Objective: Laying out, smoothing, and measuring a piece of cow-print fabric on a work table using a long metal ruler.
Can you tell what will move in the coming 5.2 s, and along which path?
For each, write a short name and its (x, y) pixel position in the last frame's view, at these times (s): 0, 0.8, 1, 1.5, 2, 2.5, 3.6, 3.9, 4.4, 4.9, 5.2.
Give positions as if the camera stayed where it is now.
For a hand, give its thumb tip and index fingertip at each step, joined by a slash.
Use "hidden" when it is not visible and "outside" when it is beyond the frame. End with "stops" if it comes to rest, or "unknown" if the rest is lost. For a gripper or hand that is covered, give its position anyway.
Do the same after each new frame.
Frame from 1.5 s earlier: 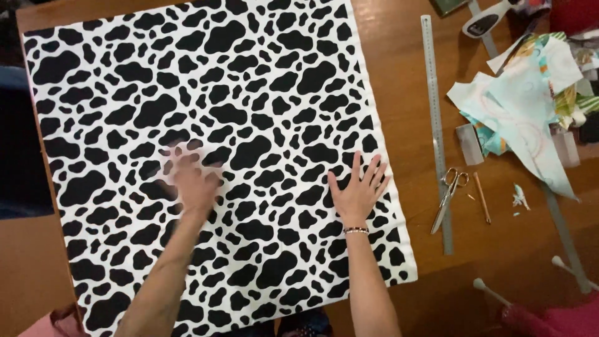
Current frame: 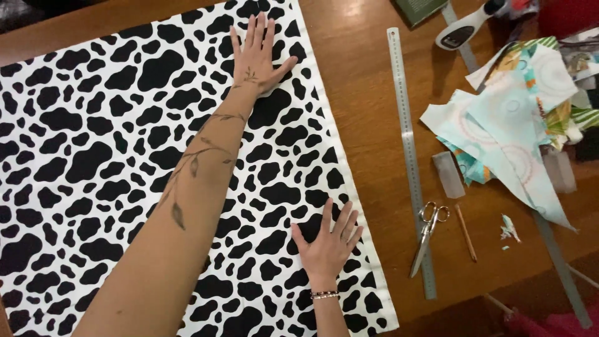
left hand: (295, 57)/(271, 19) (323, 200)/(313, 163) (323, 201)/(313, 164) (327, 200)/(319, 164) (320, 200)/(301, 160) (281, 158)/(286, 146) (283, 149)/(273, 115) (284, 148)/(279, 137) (281, 169)/(275, 138) (277, 159)/(276, 154) (275, 158)/(275, 156)
right hand: (292, 226)/(331, 199) (299, 229)/(334, 206) (362, 235)/(376, 232) (449, 239)/(463, 237) (445, 240)/(447, 237) (330, 210)/(333, 209) (286, 158)/(287, 158) (287, 168)/(290, 165) stops

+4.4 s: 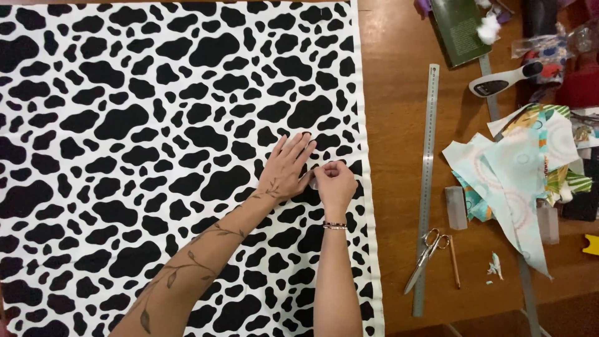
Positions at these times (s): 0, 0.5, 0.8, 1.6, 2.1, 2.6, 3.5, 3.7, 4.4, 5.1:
left hand: (313, 171)/(316, 142) (313, 162)/(312, 156) (313, 160)/(312, 158) (315, 162)/(313, 162) (315, 162)/(313, 161) (315, 162)/(312, 159) (321, 168)/(320, 161) stops
right hand: (319, 171)/(321, 170) (321, 170)/(322, 168) (323, 170)/(322, 167) (325, 170)/(324, 170) (318, 175)/(322, 167) (311, 185)/(316, 184) (326, 181)/(327, 179) (324, 179)/(325, 176) (323, 173)/(323, 171) (318, 168)/(323, 167)

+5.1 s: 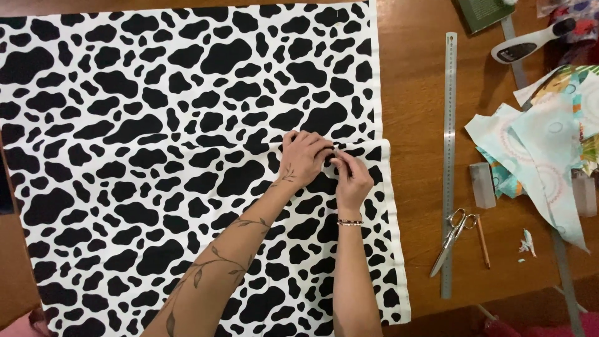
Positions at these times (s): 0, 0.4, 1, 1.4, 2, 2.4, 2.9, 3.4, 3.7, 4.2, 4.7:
black-and-white cow-print fabric: (201, 168) (204, 169) (205, 169) (206, 170) (219, 170) stops
left hand: (329, 149)/(334, 148) (330, 149)/(334, 147) (328, 142)/(326, 133) (329, 131)/(327, 100) (276, 190)/(261, 162) (258, 230)/(238, 205) (267, 199)/(248, 172) (112, 232)/(75, 220) (102, 232)/(56, 221) (159, 203)/(135, 207) (375, 138)/(368, 105)
right hand: (333, 153)/(338, 151) (332, 149)/(337, 150) (337, 148)/(346, 157) (345, 157)/(346, 158) (334, 166)/(342, 153) (303, 228)/(330, 201) (311, 192)/(338, 170) (287, 175)/(321, 159) (203, 203)/(224, 173) (343, 228)/(379, 212) (335, 188)/(370, 172)

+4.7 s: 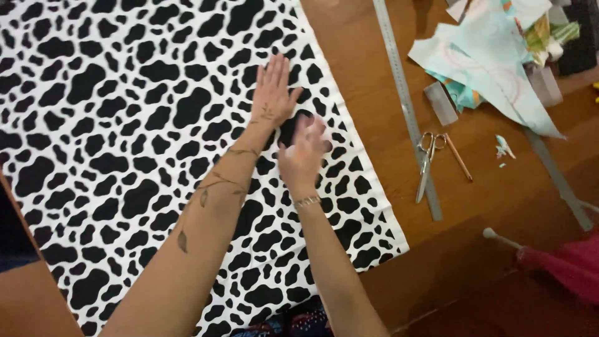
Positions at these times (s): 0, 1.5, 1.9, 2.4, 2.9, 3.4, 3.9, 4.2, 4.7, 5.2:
small clear plastic pin box: (441, 103) (436, 102) (316, 126) (290, 117) (259, 109) (234, 113) (233, 97) (236, 92) (222, 103) (218, 107)
left hand: (302, 86)/(287, 58) (337, 183)/(321, 139) (323, 174)/(314, 146) (307, 169)/(304, 148) (305, 175)/(299, 150) (297, 171)/(295, 156) (296, 168)/(297, 153) (295, 167)/(296, 154) (292, 171)/(293, 161) (297, 173)/(298, 161)
right hand: (280, 144)/(304, 118) (431, 121)/(456, 113) (330, 143)/(340, 128) (302, 129)/(305, 124) (276, 116)/(274, 110) (247, 115)/(248, 107) (249, 108)/(246, 99) (248, 105)/(244, 95) (237, 116)/(236, 103) (235, 117)/(235, 106)

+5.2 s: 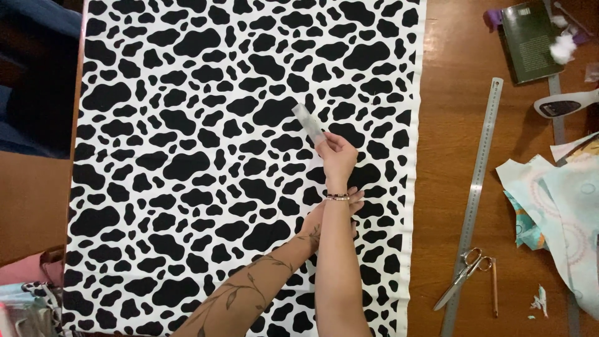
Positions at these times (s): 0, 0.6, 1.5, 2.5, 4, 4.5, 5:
left hand: (345, 219)/(351, 208) (354, 225)/(361, 205) (356, 219)/(365, 201) (359, 217)/(362, 196) (358, 213)/(359, 209) stops
right hand: (321, 142)/(325, 132) (341, 144)/(343, 134) (385, 164)/(386, 161) (363, 219)/(366, 217) (361, 218)/(363, 218) (362, 217)/(364, 219) (359, 212)/(375, 219)

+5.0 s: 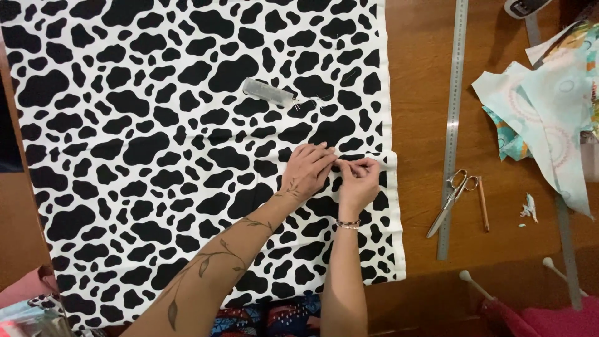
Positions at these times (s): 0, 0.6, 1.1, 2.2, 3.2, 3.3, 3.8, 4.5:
black-and-white cow-print fabric: (204, 117) (202, 116) (199, 115) (220, 132) stops
left hand: (334, 161)/(338, 156) (333, 159)/(335, 153) (339, 168)/(339, 131) (269, 124)/(250, 89) (115, 323)/(68, 320) (114, 325)/(66, 324) (123, 320)/(62, 326) (106, 253)/(61, 242)
right hand: (338, 158)/(355, 162) (345, 160)/(353, 153) (353, 156)/(357, 156) (378, 103)/(381, 97) (316, 230)/(314, 231) (310, 237)/(308, 236) (307, 206)/(309, 207) (239, 223)/(239, 219)

